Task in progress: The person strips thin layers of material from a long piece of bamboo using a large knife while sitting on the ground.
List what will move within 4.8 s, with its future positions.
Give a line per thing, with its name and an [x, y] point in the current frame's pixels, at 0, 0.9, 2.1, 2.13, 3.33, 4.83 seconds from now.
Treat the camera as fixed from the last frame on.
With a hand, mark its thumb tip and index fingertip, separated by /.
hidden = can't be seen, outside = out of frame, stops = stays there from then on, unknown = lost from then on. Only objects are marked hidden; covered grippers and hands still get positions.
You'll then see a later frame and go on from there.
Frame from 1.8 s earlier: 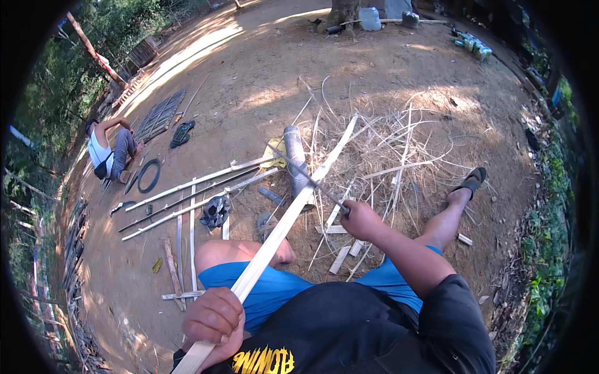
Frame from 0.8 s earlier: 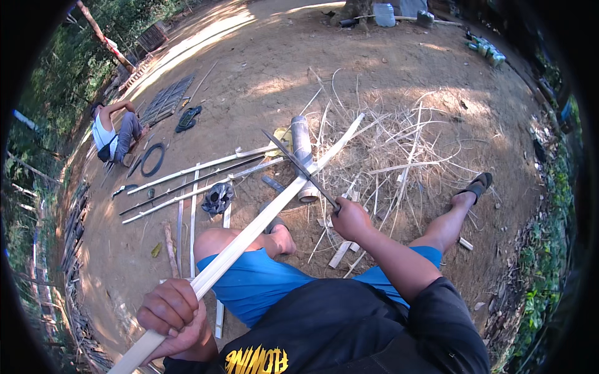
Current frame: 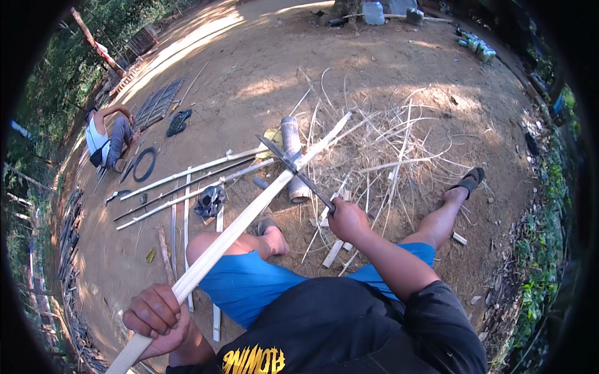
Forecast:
long bamboo strip: [245, 222] [242, 220] [225, 210] [226, 207] [230, 212] hidden
large machete knife: [299, 174] [221, 235] [306, 172] [304, 168] [306, 185] [315, 144]
left hand: [121, 363]/[152, 337] [132, 336]/[163, 297] [76, 331]/[102, 298] [78, 333]/[103, 300] [86, 341]/[107, 305] unknown
right hand: [335, 219]/[337, 213] [287, 254]/[291, 243] [337, 205]/[337, 196] [334, 208]/[334, 200] [323, 223]/[323, 215] [331, 194]/[338, 187]

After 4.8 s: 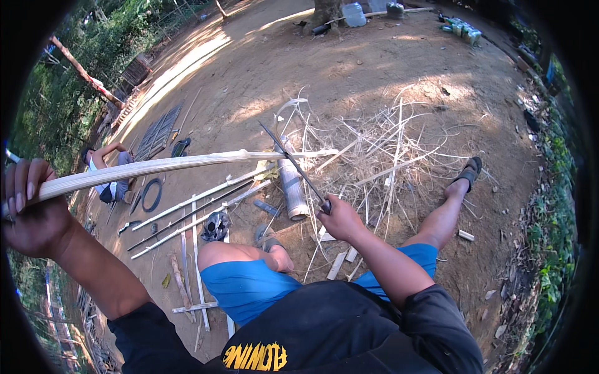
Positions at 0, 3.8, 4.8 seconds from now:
large machete knife: [297, 166] [350, 165] [358, 187]
right hand: [318, 214]/[325, 205] [349, 185]/[349, 184] [349, 210]/[351, 212]

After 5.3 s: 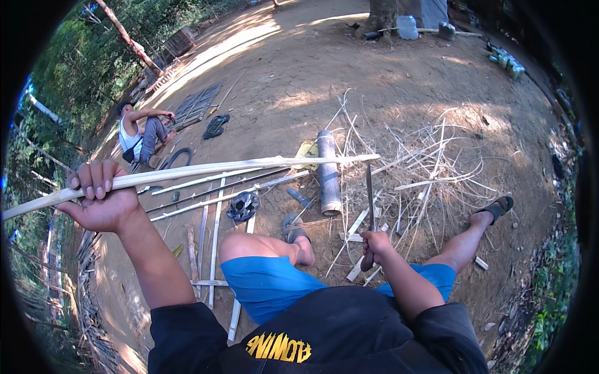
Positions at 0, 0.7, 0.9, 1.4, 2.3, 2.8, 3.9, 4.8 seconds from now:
long bamboo strip: [197, 170] [148, 218] [117, 214] [165, 238] [230, 241] [231, 224] [213, 205] [215, 213]
large machete knife: [371, 204] [376, 225] [373, 218] [358, 185] [238, 207] [236, 210] [174, 220] [293, 165]
right hand: [360, 234]/[365, 236] [372, 250]/[374, 254] [370, 249]/[373, 254] [357, 244]/[363, 239] [297, 249]/[299, 241] [306, 231]/[303, 221] [247, 242]/[246, 230] [325, 199]/[325, 192]

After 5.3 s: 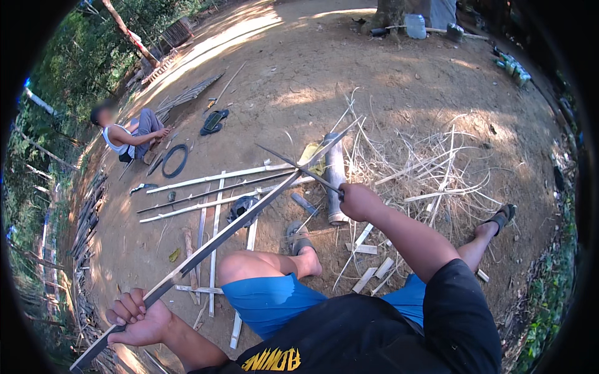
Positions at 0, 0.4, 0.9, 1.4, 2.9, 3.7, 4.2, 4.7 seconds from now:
long bamboo strip: [234, 226] [233, 222] [217, 214] [200, 135] [295, 214] [300, 183] [281, 177] [273, 182]
large machete knife: [302, 169] [287, 172] [332, 149] [356, 153] [342, 173] [352, 159] [344, 156] [343, 158]
left hand: [105, 343]/[123, 322] [100, 341]/[119, 322] [69, 328]/[81, 308] unknown
right hand: [345, 202]/[342, 195] [336, 197]/[332, 187] [359, 184]/[361, 179] [357, 198]/[361, 197] [368, 226]/[368, 219] [363, 203]/[365, 196] [357, 198]/[358, 193] [366, 193]/[364, 188]

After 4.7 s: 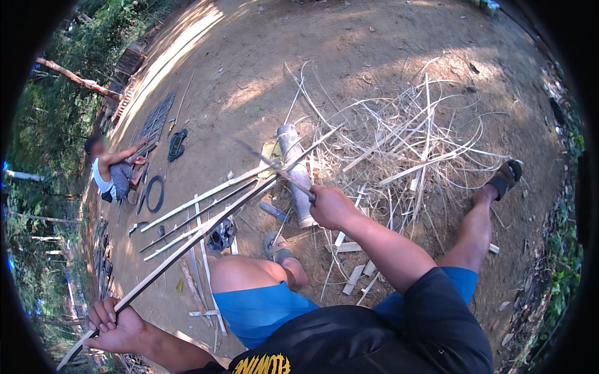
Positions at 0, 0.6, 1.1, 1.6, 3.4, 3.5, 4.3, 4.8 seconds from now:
long bamboo strip: [201, 234] [205, 211] [209, 199] [210, 195] [205, 306] [206, 311] [223, 284] [224, 237]
large machete knife: [279, 171] [298, 156] [318, 141] [331, 136] [178, 315] [182, 315] [273, 208] [278, 189]
left hand: [83, 346]/[94, 326] [64, 321]/[76, 302] [44, 296]/[58, 282] [36, 280]/[48, 268] outside outside outside [101, 370]/[117, 352]
right hand: [315, 205]/[315, 198] [331, 181]/[326, 177] [349, 169]/[346, 165] [355, 164]/[355, 161] [266, 321]/[266, 311] [270, 319]/[269, 309] [316, 249]/[318, 239] [313, 224]/[312, 216]

